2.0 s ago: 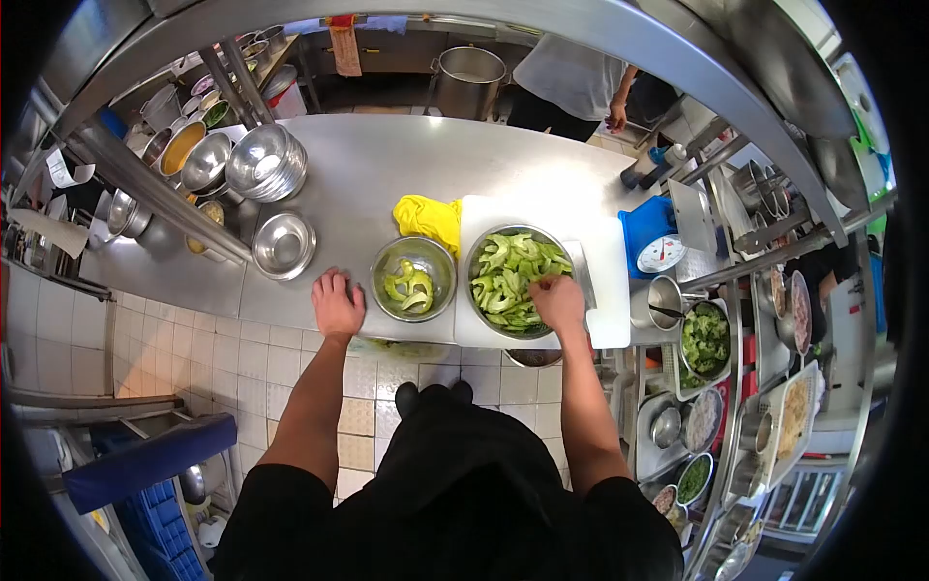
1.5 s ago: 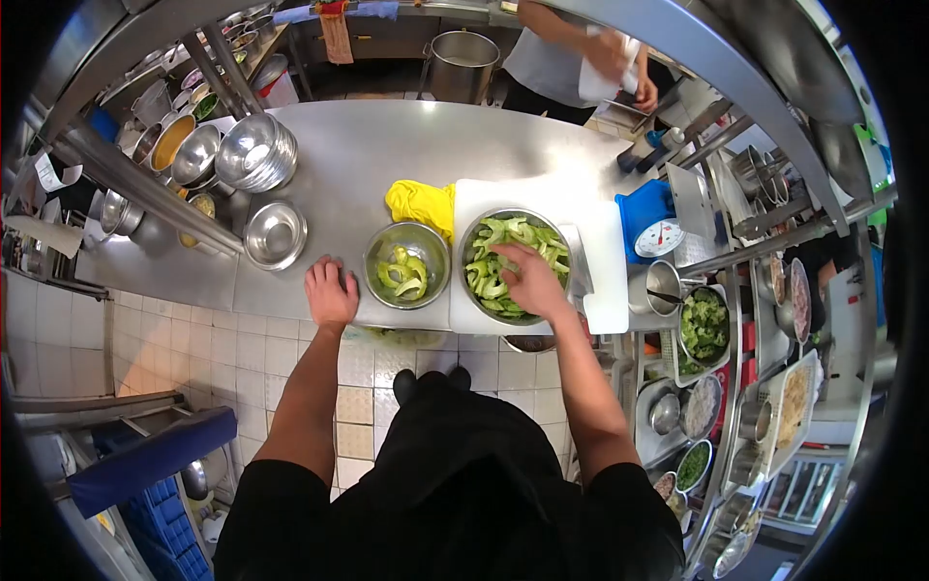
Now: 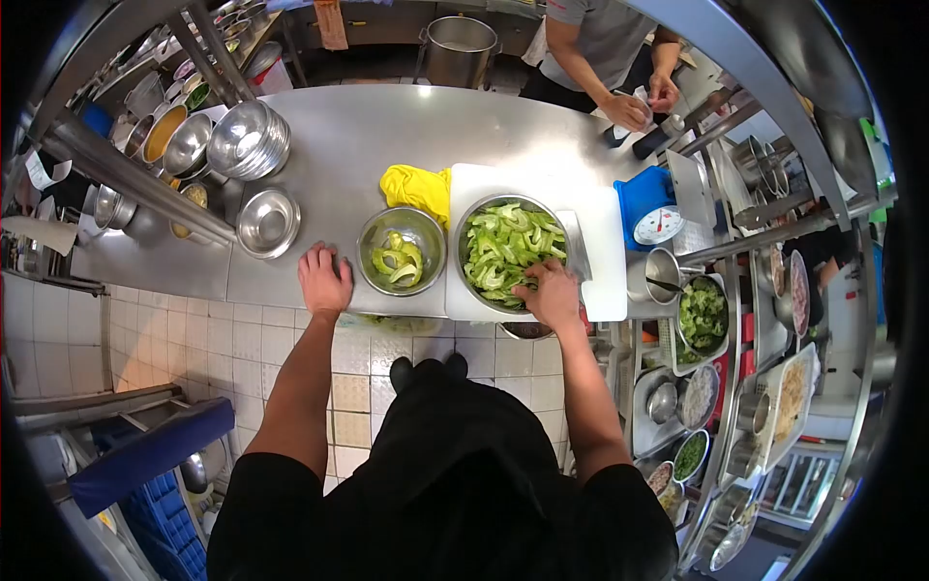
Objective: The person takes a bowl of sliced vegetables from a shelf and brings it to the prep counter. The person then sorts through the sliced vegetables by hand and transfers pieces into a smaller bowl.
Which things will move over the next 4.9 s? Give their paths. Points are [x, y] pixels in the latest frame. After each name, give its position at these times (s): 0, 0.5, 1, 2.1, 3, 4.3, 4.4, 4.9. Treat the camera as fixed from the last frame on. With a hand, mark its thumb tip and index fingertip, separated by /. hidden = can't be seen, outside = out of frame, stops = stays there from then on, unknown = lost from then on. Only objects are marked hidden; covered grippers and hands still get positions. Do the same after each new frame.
right hand: [516, 291]/[530, 277] [534, 279]/[545, 263] [524, 252]/[530, 252] [518, 273]/[524, 274] [522, 273]/[528, 270] [499, 302]/[530, 271] [495, 295]/[524, 260] [541, 238]/[541, 232]

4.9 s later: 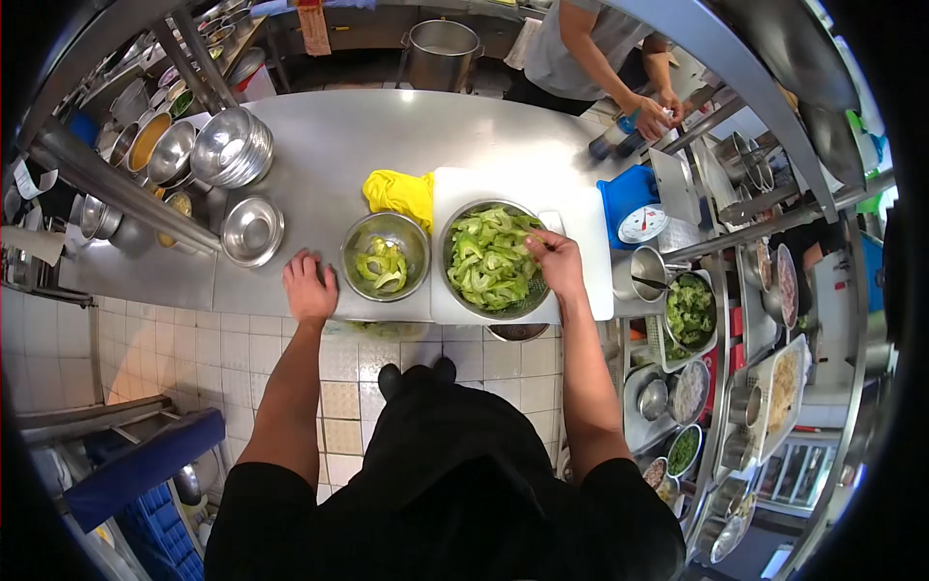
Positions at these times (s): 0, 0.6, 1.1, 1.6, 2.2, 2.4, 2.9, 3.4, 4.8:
right hand: [525, 239]/[525, 234] [488, 286]/[517, 273] [527, 271]/[530, 273] [526, 275]/[539, 260] [495, 297]/[516, 269] [513, 284]/[517, 267] [514, 256]/[524, 244] [541, 243]/[544, 227] [483, 275]/[500, 240]

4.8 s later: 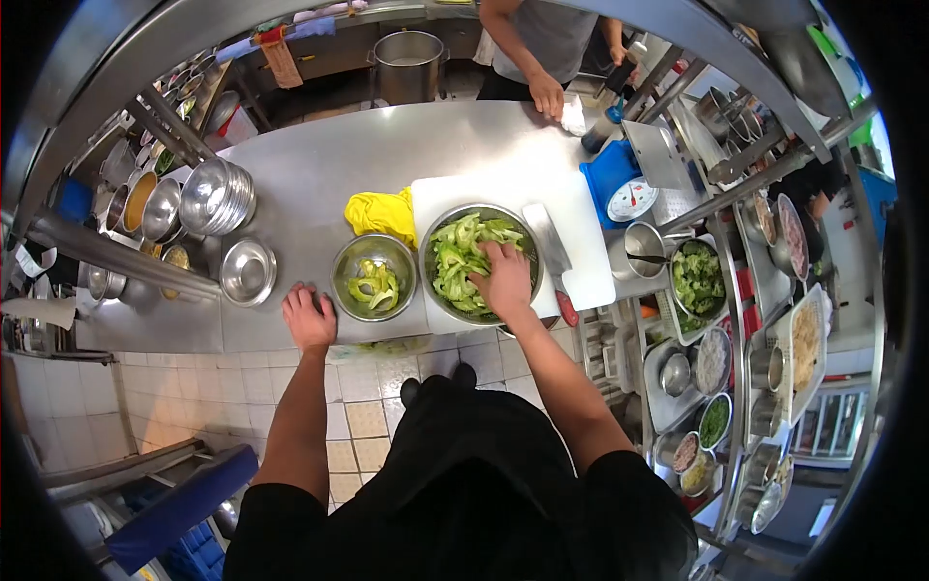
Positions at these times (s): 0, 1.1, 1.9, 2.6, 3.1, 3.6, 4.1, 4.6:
right hand: [471, 281]/[482, 243] [461, 259]/[468, 235] [480, 269]/[491, 234] [479, 252]/[482, 234] [458, 299]/[479, 229] [482, 251]/[488, 220] [461, 265]/[469, 256] [480, 269]/[484, 252]

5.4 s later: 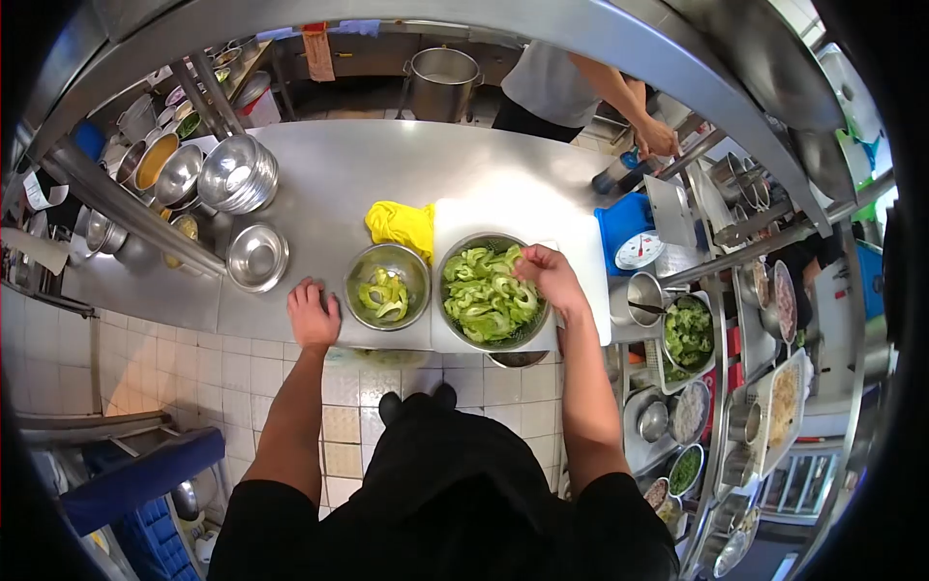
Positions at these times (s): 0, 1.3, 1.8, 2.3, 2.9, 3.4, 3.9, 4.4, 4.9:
right hand: [513, 263]/[513, 259] [475, 309]/[490, 281] [494, 297]/[497, 281] [534, 308]/[516, 282] [486, 279]/[488, 281] [468, 286]/[486, 276] [479, 282]/[481, 281] [482, 281]/[482, 284] [501, 275]/[502, 273]

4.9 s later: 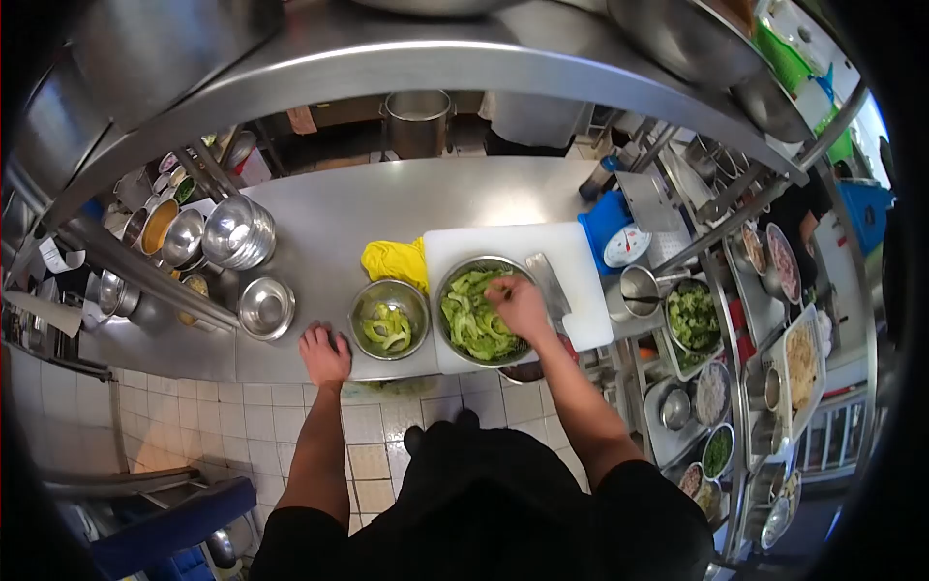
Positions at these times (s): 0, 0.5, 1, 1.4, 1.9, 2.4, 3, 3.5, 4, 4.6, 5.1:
right hand: [490, 292]/[492, 290] [513, 293]/[510, 286] [497, 304]/[503, 297] [479, 301]/[484, 294] [478, 298]/[480, 285] [503, 291]/[508, 270] [489, 329]/[492, 317] [490, 321]/[493, 312] [497, 303]/[491, 305] [486, 314]/[497, 284] [473, 322]/[490, 304]

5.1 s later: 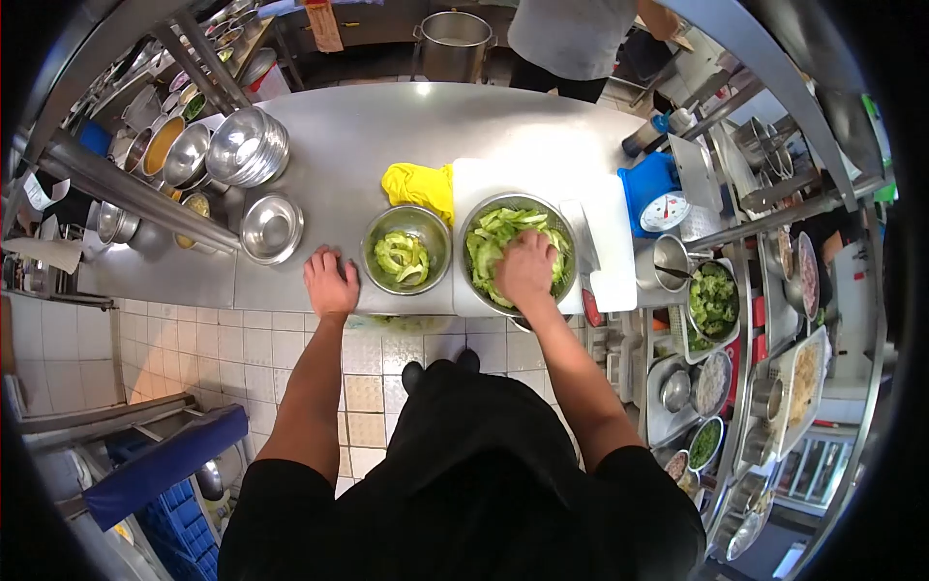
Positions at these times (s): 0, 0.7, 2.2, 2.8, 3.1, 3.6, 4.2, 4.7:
right hand: [499, 264]/[519, 247] [512, 230]/[518, 225] [507, 279]/[505, 274] [536, 233]/[539, 227] [525, 232]/[528, 229] [530, 292]/[558, 249] [516, 298]/[560, 233] [519, 289]/[545, 252]

